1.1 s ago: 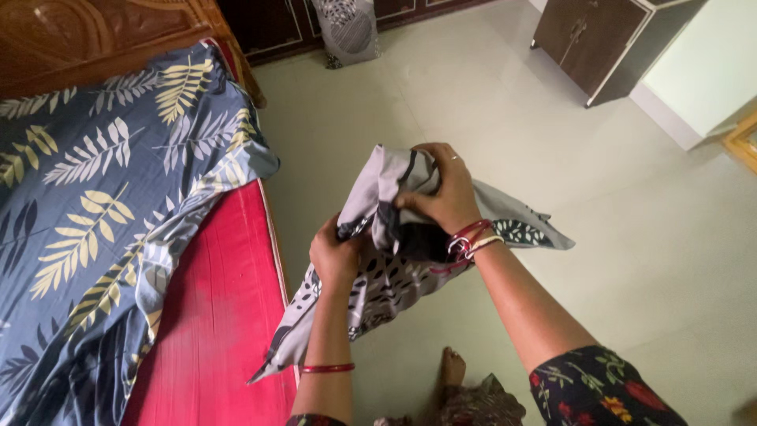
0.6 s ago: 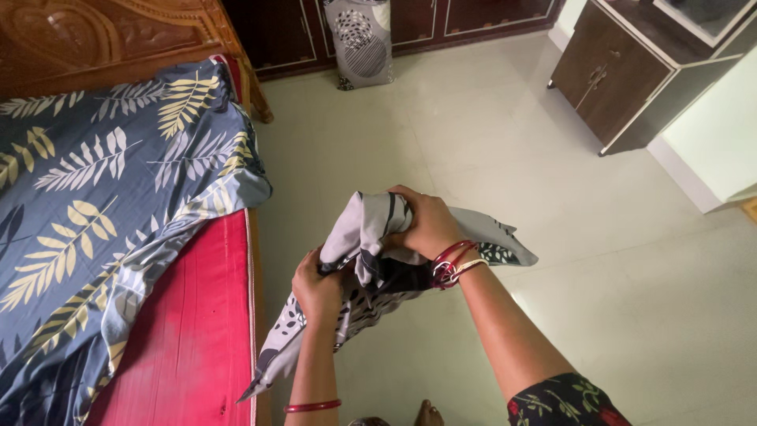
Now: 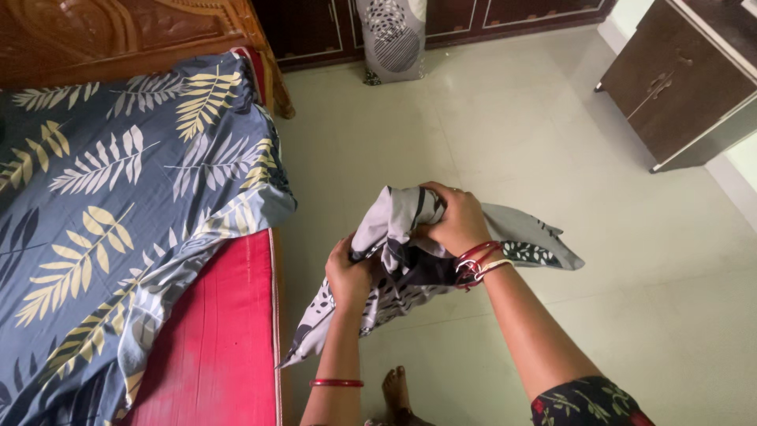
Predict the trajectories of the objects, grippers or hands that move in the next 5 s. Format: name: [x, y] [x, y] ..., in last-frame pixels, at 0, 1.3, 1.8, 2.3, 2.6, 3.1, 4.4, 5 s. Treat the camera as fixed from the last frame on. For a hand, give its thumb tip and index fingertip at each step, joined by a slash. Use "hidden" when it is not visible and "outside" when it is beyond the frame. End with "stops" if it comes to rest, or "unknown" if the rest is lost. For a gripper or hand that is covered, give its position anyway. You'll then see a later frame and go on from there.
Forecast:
grey pillow with black and white pattern: [416, 253] [418, 101] [396, 58] [392, 14] [401, 9] outside stops
left hand: [375, 256]/[358, 229] [379, 133]/[369, 119] [365, 84]/[357, 75] [364, 34]/[355, 23] [376, 28]/[367, 21] [381, 13]/[375, 7] [395, 4]/outside [395, 4]/outside
right hand: [411, 228]/[416, 189] [409, 97]/[405, 72] [391, 56]/[387, 35] [387, 16]/outside [398, 10]/outside outside outside outside

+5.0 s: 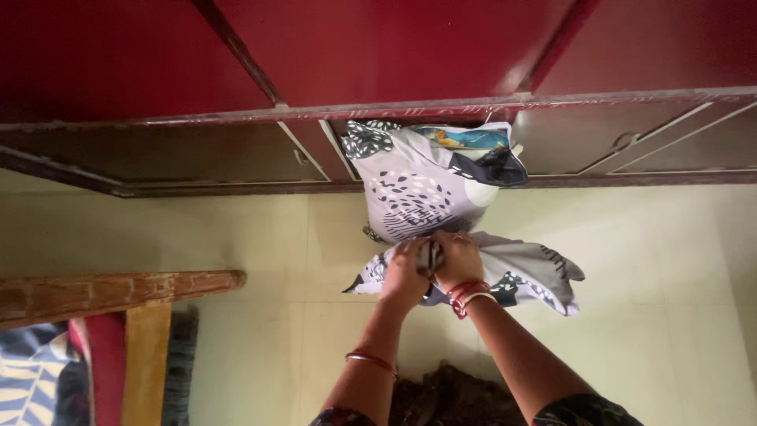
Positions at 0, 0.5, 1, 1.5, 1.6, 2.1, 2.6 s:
grey pillow with black and white pattern: [455, 270] [442, 246] [425, 229] [417, 221] [415, 219] [402, 222] [390, 266]
left hand: [426, 271]/[423, 236] [398, 232]/[401, 208] [367, 209]/[351, 182] [402, 229]/[380, 188] [401, 230]/[380, 188] [395, 223]/[365, 194] [306, 279]/[259, 259]
right hand: [425, 259]/[432, 242] [412, 232]/[413, 205] [433, 233]/[439, 198] [423, 235]/[430, 195] [422, 239]/[427, 196] [407, 245]/[412, 213] [349, 310]/[342, 268]

